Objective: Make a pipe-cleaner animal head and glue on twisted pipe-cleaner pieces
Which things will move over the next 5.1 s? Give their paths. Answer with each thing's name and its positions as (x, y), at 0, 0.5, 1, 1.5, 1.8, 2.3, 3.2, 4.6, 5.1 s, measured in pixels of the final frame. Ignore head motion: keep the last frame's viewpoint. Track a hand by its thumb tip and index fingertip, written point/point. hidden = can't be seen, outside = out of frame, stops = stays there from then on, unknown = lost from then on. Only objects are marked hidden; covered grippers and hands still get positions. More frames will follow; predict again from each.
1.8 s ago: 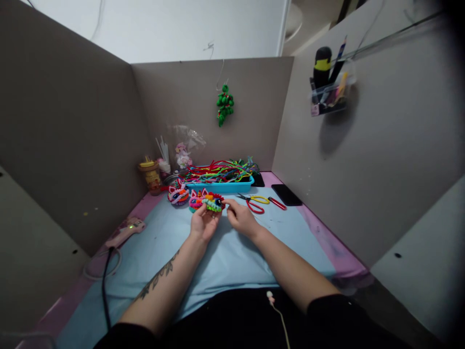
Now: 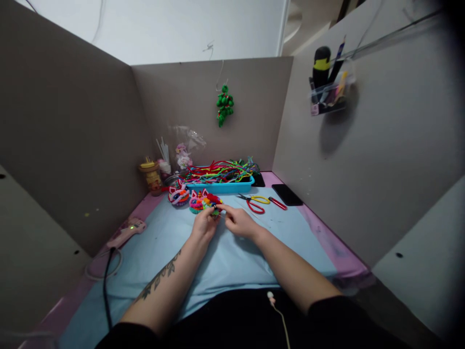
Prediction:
red and green pipe-cleaner animal head: (213, 204) (214, 205) (214, 206) (218, 206) (218, 206) (218, 205) (218, 204) (230, 206) (228, 208)
left hand: (215, 208)/(213, 206) (215, 209)/(213, 204) (214, 207)/(214, 202) (213, 205)/(217, 200) (214, 208)/(218, 202) (214, 207)/(216, 202) (216, 206)/(216, 202) (233, 217)/(230, 210) (229, 219)/(230, 212)
right hand: (228, 221)/(216, 208) (230, 212)/(226, 198) (229, 204)/(229, 200) (223, 210)/(225, 204) (225, 211)/(226, 204) (225, 210)/(227, 202) (226, 208)/(228, 198) (235, 201)/(238, 204) (236, 196)/(239, 202)

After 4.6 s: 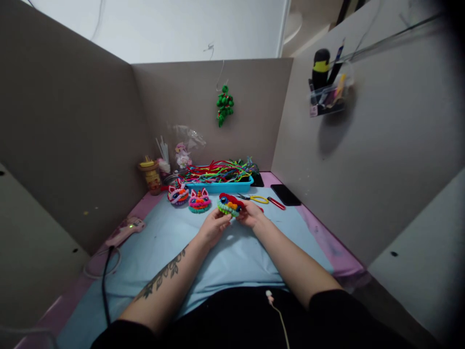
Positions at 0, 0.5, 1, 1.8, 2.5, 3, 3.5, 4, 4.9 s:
left hand: (233, 217)/(230, 209) (228, 219)/(230, 211) (210, 213)/(211, 205) (215, 207)/(215, 202) (218, 207)/(216, 207) (203, 186)/(203, 193) (226, 165)/(225, 165) (227, 184)/(227, 188) (209, 207)/(214, 204)
right hand: (234, 201)/(237, 203) (235, 195)/(238, 202) (240, 193)/(240, 201) (235, 204)/(230, 203) (221, 212)/(220, 213) (226, 209)/(226, 213) (268, 195)/(267, 199) (269, 192)/(267, 194) (265, 194)/(263, 188)

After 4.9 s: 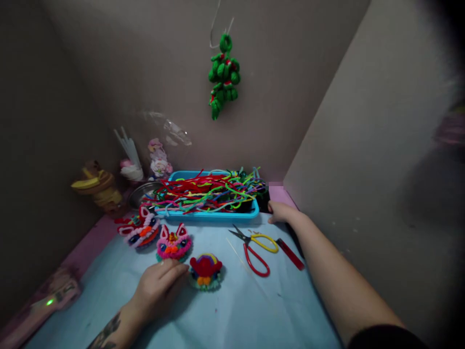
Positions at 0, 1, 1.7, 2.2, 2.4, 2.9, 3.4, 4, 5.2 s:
red pipe cleaner: hidden hidden hidden hidden hidden hidden hidden (196, 174) (260, 155)
left hand: (182, 274)/(190, 270) (186, 298)/(189, 299) (178, 300)/(188, 282) (179, 298)/(188, 279) (179, 299)/(188, 281) (174, 306)/(184, 291) (174, 295)/(184, 284) (179, 282)/(177, 291) (182, 288)/(176, 299)
right hand: (271, 222)/(269, 212) (272, 212)/(275, 211) (271, 212)/(274, 209) unknown

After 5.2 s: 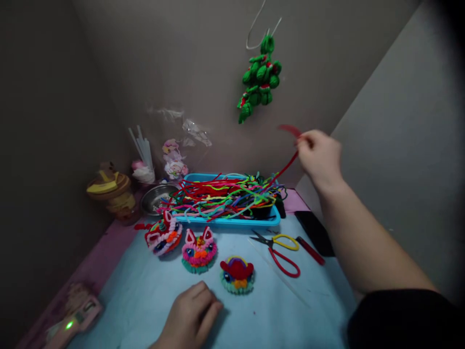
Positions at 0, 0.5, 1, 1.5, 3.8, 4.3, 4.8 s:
red pipe cleaner: (293, 160) (288, 162) (250, 194) (247, 225) hidden (257, 328) outside
left hand: (218, 302)/(212, 314) (219, 304)/(217, 315) (219, 305)/(221, 307) (215, 289)/(215, 299) unknown
right hand: (297, 143)/(294, 144) (300, 148)/(301, 147) (262, 188)/(259, 189) (219, 267)/(217, 266) (244, 206)/(239, 205) outside outside

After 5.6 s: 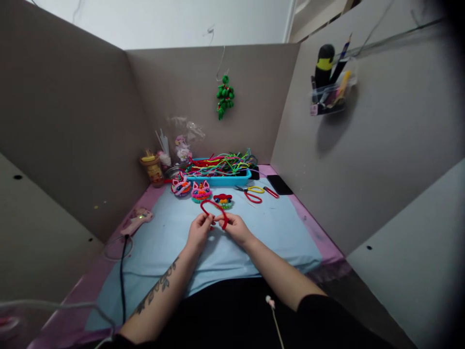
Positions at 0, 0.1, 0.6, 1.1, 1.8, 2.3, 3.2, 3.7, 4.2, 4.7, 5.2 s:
red pipe cleaner: (210, 202) (202, 195) (197, 197) (192, 172) (176, 187) (188, 184) (231, 193) (244, 200) (248, 204) (254, 212) (247, 204)
left hand: (213, 216)/(213, 219) (211, 216)/(212, 220) (204, 220)/(204, 228) (204, 196)/(203, 203) (203, 199)/(202, 203) (208, 201)/(206, 206) (217, 207)/(214, 204) (220, 212)/(221, 209) (223, 215)/(222, 210) (222, 215)/(223, 211) (220, 210)/(219, 212)
right hand: (219, 221)/(215, 220) (220, 220)/(217, 218) (221, 233)/(219, 232) (264, 226)/(268, 229) (231, 220)/(229, 220) (237, 207)/(232, 206) (221, 215)/(220, 217) (226, 211)/(223, 213) (226, 211)/(224, 210) stops

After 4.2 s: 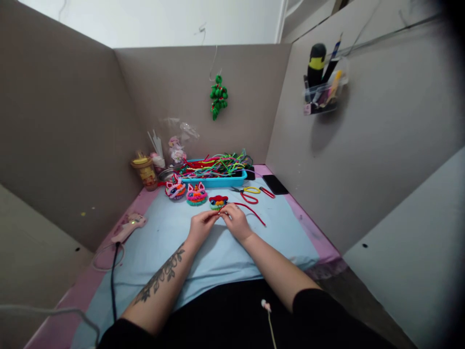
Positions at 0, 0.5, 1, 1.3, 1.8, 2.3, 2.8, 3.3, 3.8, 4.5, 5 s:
red pipe cleaner: (244, 206) (251, 214) (244, 206) (245, 202) (245, 208) (244, 195) (237, 195) (240, 201) (249, 204) (243, 205) (244, 204)

